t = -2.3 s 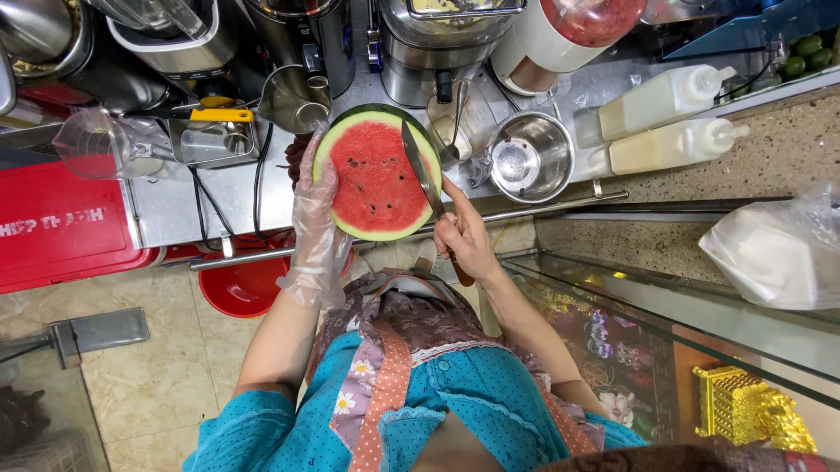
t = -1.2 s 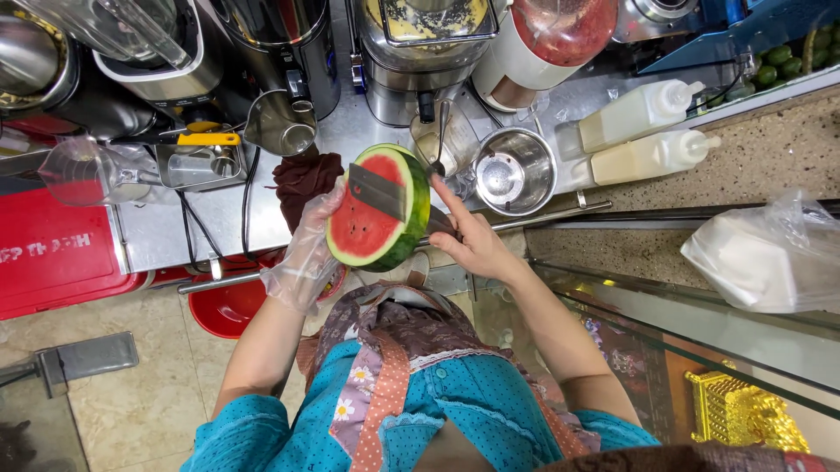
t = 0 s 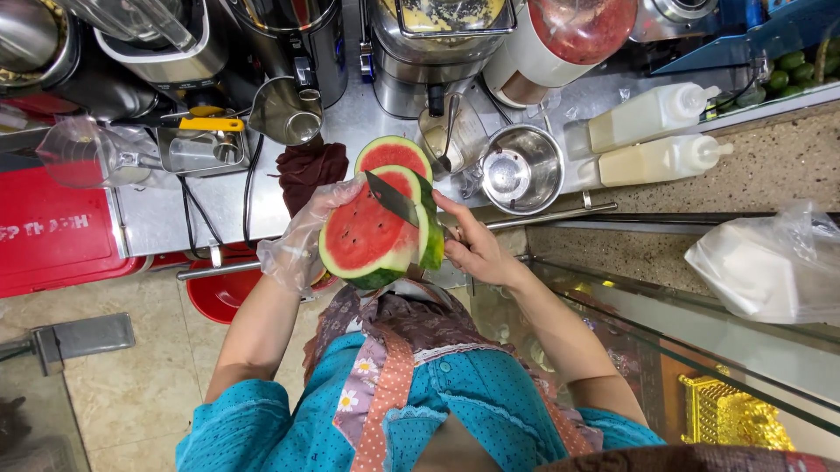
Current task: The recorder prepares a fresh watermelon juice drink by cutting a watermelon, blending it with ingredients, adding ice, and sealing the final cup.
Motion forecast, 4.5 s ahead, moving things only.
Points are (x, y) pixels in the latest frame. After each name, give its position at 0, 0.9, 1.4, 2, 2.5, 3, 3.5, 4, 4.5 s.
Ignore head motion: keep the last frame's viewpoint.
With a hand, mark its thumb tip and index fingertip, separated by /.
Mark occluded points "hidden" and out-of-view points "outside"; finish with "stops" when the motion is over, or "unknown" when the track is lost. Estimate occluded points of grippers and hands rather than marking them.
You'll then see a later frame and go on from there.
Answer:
round watermelon slice: (373, 229) (363, 257) (214, 330) (302, 257) (344, 246) (360, 255) (357, 269) (297, 324) (248, 320)
wooden-handled knife: (400, 206) (364, 220) (381, 298) (336, 266) (371, 242) (372, 218) (370, 220) (325, 295) (303, 301)
strip of watermelon rind: (430, 229) (396, 266) (318, 293) hidden hidden hidden hidden hidden hidden
strip of watermelon rind: hidden hidden hidden hidden hidden (403, 225) (406, 242) (341, 288) hidden
left hand: (354, 182)/(379, 183) (336, 231)/(358, 227) (171, 331)/(182, 316) (257, 227)/(295, 214) (320, 202)/(347, 195) (342, 213)/(363, 207) (346, 223)/(370, 219) (258, 315)/(270, 309) (191, 315)/(218, 300)
right hand: (445, 244)/(439, 194) (415, 249)/(404, 215) (337, 288)/(335, 279) (365, 283)/(358, 221) (406, 261)/(401, 213) (419, 245)/(406, 210) (417, 250)/(397, 221) (349, 299)/(331, 291) (322, 309)/(312, 268)

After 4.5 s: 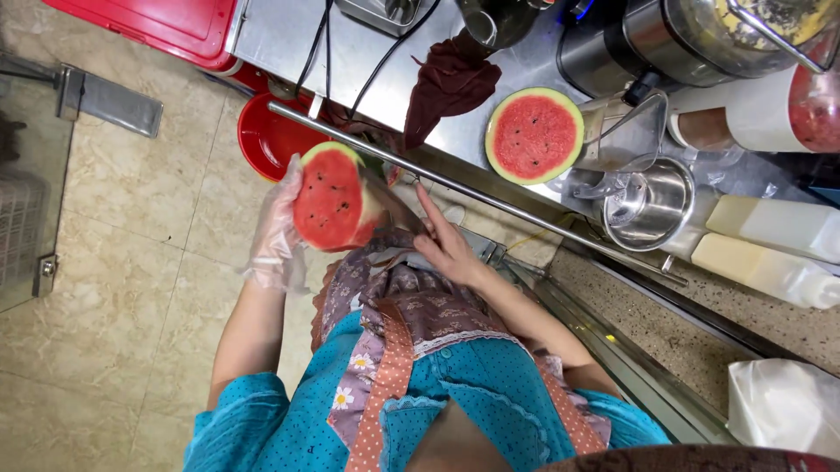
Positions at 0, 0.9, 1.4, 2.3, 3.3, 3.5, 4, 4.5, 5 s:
round watermelon slice: (335, 198) (487, 179) (500, 197) (458, 218) (299, 252) (277, 249) (391, 192) (459, 182) (449, 199)
wooden-handled knife: (400, 214) (513, 204) (527, 187) (497, 172) (361, 235) (386, 218) (423, 220) (492, 204) (501, 183)
strip of watermelon rind: hidden hidden (556, 200) (508, 229) (379, 242) hidden hidden hidden hidden
left hand: (291, 163)/(317, 162) (470, 125)/(491, 127) (502, 141)/(520, 142) (472, 168)/(491, 173) (292, 214)/(305, 211) (271, 211)/(282, 209) (396, 124)/(423, 141) (488, 108)/(500, 130) (482, 141)/(490, 150)
right hand: (418, 232)/(422, 187) (515, 239)/(554, 193) (546, 239)/(585, 191) (523, 228)/(522, 187) (389, 243)/(370, 229) (384, 215)/(395, 238) (440, 250)/(464, 176) (501, 243)/(534, 179) (521, 229)/(528, 173)

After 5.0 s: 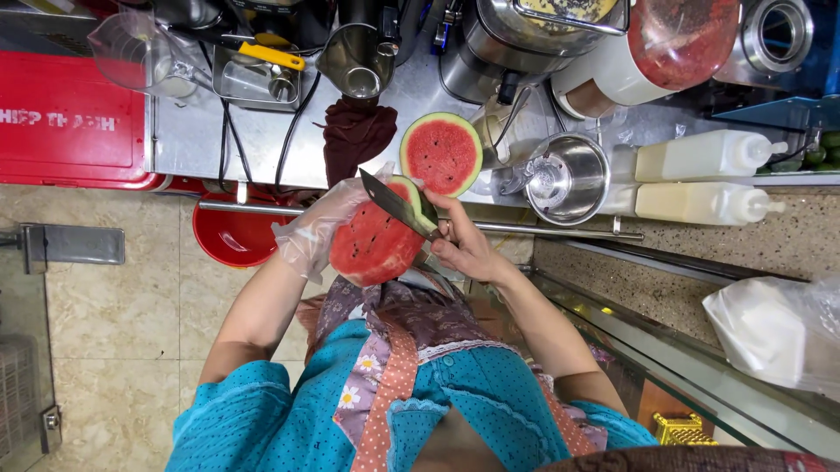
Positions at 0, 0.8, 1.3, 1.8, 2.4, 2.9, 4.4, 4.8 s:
round watermelon slice: (375, 237) (378, 234) (328, 278) (250, 323) (299, 251) (307, 274) (282, 295) (275, 306)
wooden-handled knife: (404, 211) (390, 196) (334, 241) (336, 271) (321, 261) (310, 234) (281, 265) (370, 275)
strip of watermelon rind: hidden (420, 220) (366, 257) hidden hidden hidden hidden hidden
left hand: (384, 179)/(398, 183) (365, 201)/(388, 196) (311, 250)/(327, 246) (221, 304)/(229, 292) (269, 212)/(293, 208) (290, 231)/(310, 219) (269, 259)/(282, 246) (275, 266)/(290, 260)
right hand: (433, 246)/(428, 195) (429, 244)/(436, 193) (384, 269)/(368, 244) (335, 263)/(325, 273) (346, 283)/(341, 220) (350, 262)/(343, 228) (307, 286)/(296, 240) (327, 258)/(314, 252)

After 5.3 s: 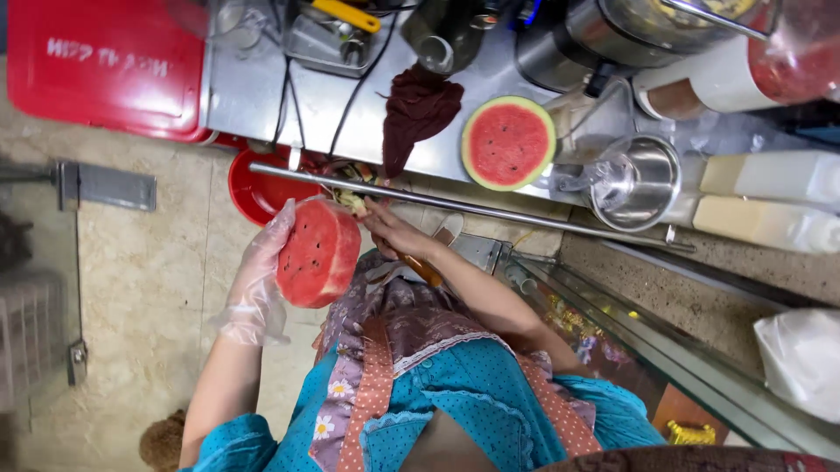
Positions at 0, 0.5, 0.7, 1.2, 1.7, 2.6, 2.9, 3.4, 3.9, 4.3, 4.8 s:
round watermelon slice: (318, 252) (625, 167) (673, 176) (678, 184) (699, 166) (639, 170) (652, 162) (634, 175) (611, 155) hidden hidden
wooden-handled knife: (407, 257) (640, 254) (658, 235) (644, 212) (668, 228) (632, 205) (661, 220) (626, 198) (651, 211) (656, 266) (665, 312)
left hand: (289, 211)/(311, 201) (614, 131)/(611, 109) (679, 140)/(676, 129) (700, 150)/(683, 151) (734, 127)/(706, 136) (666, 144)/(647, 141) (680, 131)/(665, 129) (643, 147)/(646, 137) (618, 141)/(624, 134) (742, 142)/(716, 141) outside
right hand: (366, 219)/(367, 199) (644, 290)/(641, 247) (652, 261)/(661, 231) (647, 230)/(626, 224) (672, 257)/(662, 229) (631, 219)/(613, 221) (661, 243)/(640, 222) (621, 213)/(605, 211) (650, 228)/(624, 250) (652, 262)/(645, 256) (655, 297)/(656, 300)

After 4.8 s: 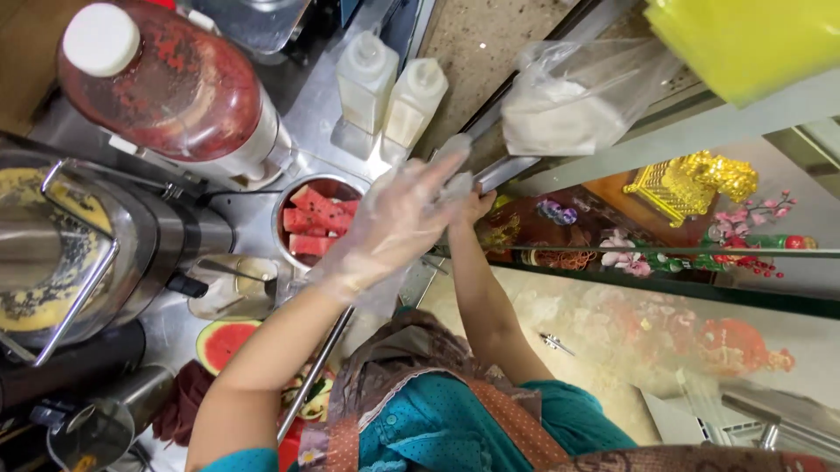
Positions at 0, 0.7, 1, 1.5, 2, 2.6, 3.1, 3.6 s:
watermelon half with rind: (228, 345) (228, 345) (228, 345) (228, 345) (218, 372) (373, 451) outside outside
wooden-handled knife: (496, 177) (488, 167) (489, 165) (497, 162) (504, 158) stops
left hand: (452, 208)/(461, 151) (506, 4)/outside (490, 12)/outside (436, 177)/(442, 122) (198, 404)/(182, 416) (319, 401)/(345, 385) (566, 423)/(575, 417) outside
right hand: (477, 182)/(483, 179) (487, 170)/(501, 165) (488, 165)/(504, 163) (455, 178)/(493, 173) (290, 335)/(279, 303) (431, 395)/(407, 369) (696, 468)/(702, 471) outside

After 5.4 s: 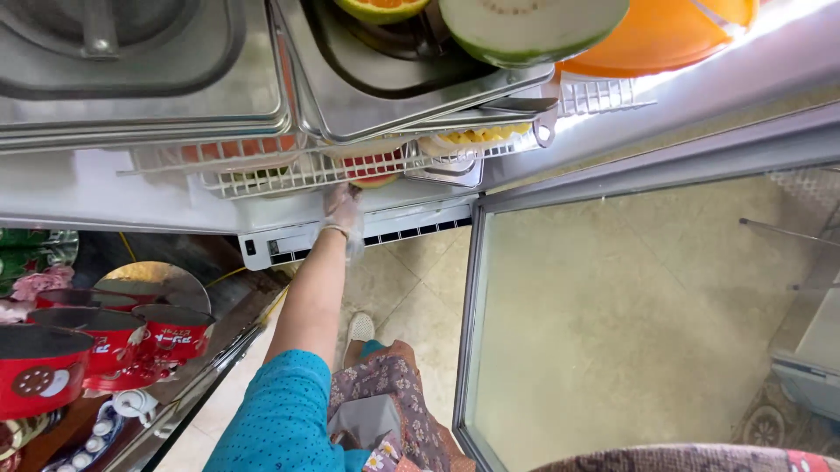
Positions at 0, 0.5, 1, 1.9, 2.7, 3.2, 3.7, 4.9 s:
glass fridge door: (650, 321) (628, 284) hidden hidden hidden hidden hidden hidden
left hand: (357, 179)/(359, 172) (331, 385)/(342, 379) outside outside outside outside outside outside

